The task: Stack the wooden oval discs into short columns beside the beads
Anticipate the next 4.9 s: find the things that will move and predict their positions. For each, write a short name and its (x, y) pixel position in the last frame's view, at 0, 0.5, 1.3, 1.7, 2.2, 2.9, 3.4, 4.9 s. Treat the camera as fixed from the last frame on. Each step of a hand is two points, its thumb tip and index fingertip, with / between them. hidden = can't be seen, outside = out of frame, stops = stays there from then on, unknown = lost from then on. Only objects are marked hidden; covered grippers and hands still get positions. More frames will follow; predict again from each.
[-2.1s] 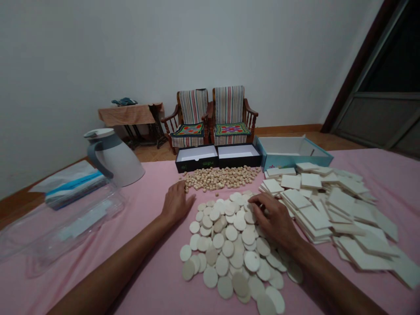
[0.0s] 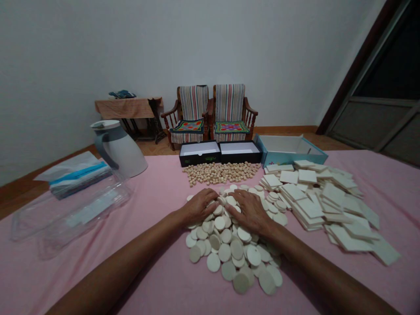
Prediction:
pile of wooden oval discs: (235, 238) (228, 235) (218, 235) (227, 235) (219, 233) (211, 236) (209, 237) (204, 223)
left hand: (219, 204)/(222, 201) (192, 207)/(197, 204) (169, 193)/(175, 192) (223, 199)/(222, 190) (207, 206)/(209, 192) (185, 205)/(187, 198) (165, 194)/(168, 186) (250, 256)/(248, 254)
right hand: (228, 206)/(227, 195) (200, 209)/(204, 204) (215, 190)/(217, 184) (228, 196)/(230, 187) (219, 203)/(218, 194) (190, 209)/(189, 198) (195, 201)/(192, 192) (230, 203)/(232, 198)

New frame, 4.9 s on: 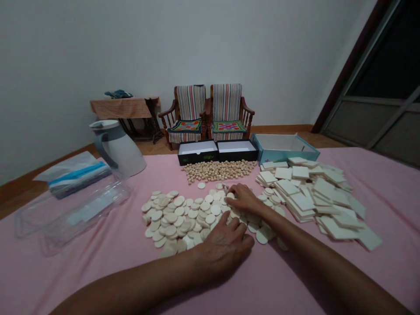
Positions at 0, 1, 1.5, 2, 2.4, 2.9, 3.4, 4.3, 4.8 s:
pile of wooden oval discs: (203, 219) (190, 228) (196, 225) (197, 225) (198, 221) (203, 222) (200, 223) (197, 224) (195, 225)
left hand: (246, 247)/(244, 244) (169, 198)/(171, 195) (193, 198)/(193, 188) (234, 206)/(235, 198) (257, 205)/(257, 190) (248, 236)/(260, 198) (251, 233)/(256, 195) (239, 226)/(238, 204) (239, 227)/(237, 204)
right hand: (228, 199)/(229, 195) (193, 201)/(191, 195) (251, 191)/(254, 186) (257, 200)/(256, 193) (266, 207)/(269, 204) (290, 250)/(276, 207) (264, 230)/(255, 198) (249, 230)/(240, 205) (243, 221)/(238, 206)

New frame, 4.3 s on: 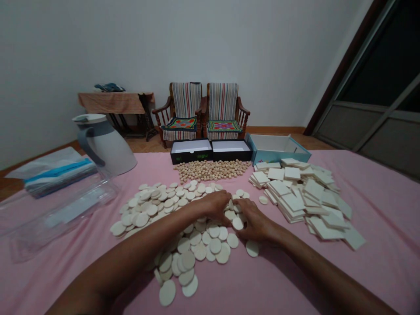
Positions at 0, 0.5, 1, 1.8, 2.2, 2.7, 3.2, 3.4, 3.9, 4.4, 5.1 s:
pile of wooden oval discs: (187, 226) (186, 227) (186, 228) (172, 235) (176, 232) (185, 232) (182, 233) (183, 233) (182, 233) (175, 232) (183, 231)
left hand: (231, 227)/(230, 205) (230, 228)/(230, 204) (225, 219)/(226, 206) (147, 204)/(152, 195) (157, 190)/(160, 185) (174, 191)/(179, 189) (174, 212)/(184, 191) (177, 208)/(185, 192) (169, 194)/(176, 190) (154, 194)/(159, 187) (194, 204)/(200, 190)
right hand: (240, 232)/(232, 206) (234, 222)/(230, 207) (229, 216)/(228, 204) (149, 216)/(148, 198) (185, 188)/(184, 183) (184, 195)/(188, 189) (187, 220)/(182, 192) (184, 214)/(185, 194) (185, 207)/(183, 197) (185, 201)/(181, 198) (233, 195)/(231, 184)

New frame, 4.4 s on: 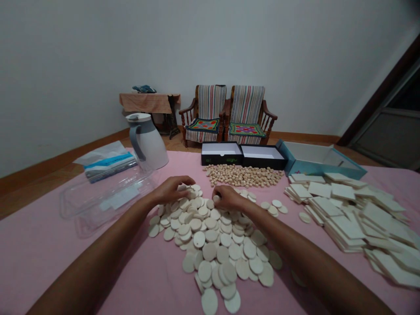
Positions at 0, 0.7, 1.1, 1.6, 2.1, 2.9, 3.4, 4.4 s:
pile of wooden oval discs: (210, 234) (218, 235) (220, 235) (220, 234) (218, 233) (218, 235) (210, 238) (215, 235)
left hand: (192, 192)/(195, 186) (232, 209)/(238, 196) (248, 213)/(250, 193) (246, 214)/(244, 195) (246, 215)/(244, 202) (238, 210)/(241, 206) (197, 195)/(198, 192) (251, 239)/(252, 224)
right hand: (218, 203)/(214, 199) (269, 205)/(265, 193) (267, 215)/(261, 201) (253, 218)/(251, 201) (248, 214)/(246, 203) (246, 209)/(243, 201) (200, 198)/(202, 190) (306, 217)/(300, 218)

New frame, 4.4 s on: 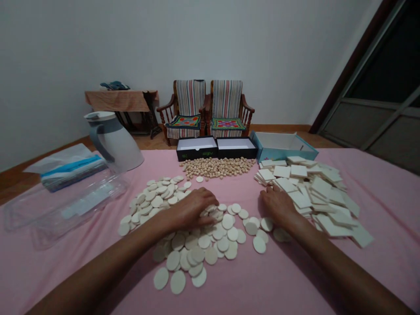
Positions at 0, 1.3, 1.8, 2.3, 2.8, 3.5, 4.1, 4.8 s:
pile of wooden oval discs: (187, 226) (180, 218) (174, 217) (182, 218) (179, 218) (183, 219) (182, 220) (187, 222)
left hand: (216, 223)/(219, 210) (210, 280)/(220, 242) (196, 262)/(210, 248) (184, 215)/(188, 213) (170, 199)/(171, 196) (160, 192)/(161, 191) (159, 188)/(160, 187) (182, 183)/(183, 187)
right hand: (269, 197)/(265, 199) (233, 232)/(231, 199) (210, 245)/(200, 201) (204, 231)/(196, 201) (191, 220)/(191, 199) (202, 197)/(198, 190) (194, 180)/(192, 182) (203, 186)/(198, 188)

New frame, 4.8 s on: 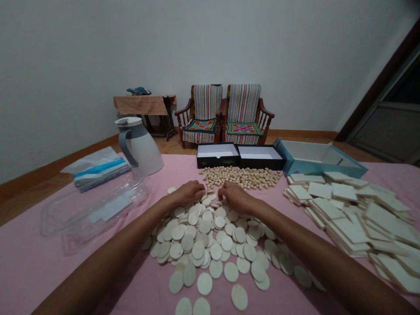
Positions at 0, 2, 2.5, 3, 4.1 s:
single wooden oval disc: hidden hidden (203, 182) (215, 182) (234, 206)
left hand: (204, 193)/(204, 197) (196, 178)/(200, 173) (203, 185)/(204, 184) (215, 185)/(217, 184) (235, 215)/(240, 207)

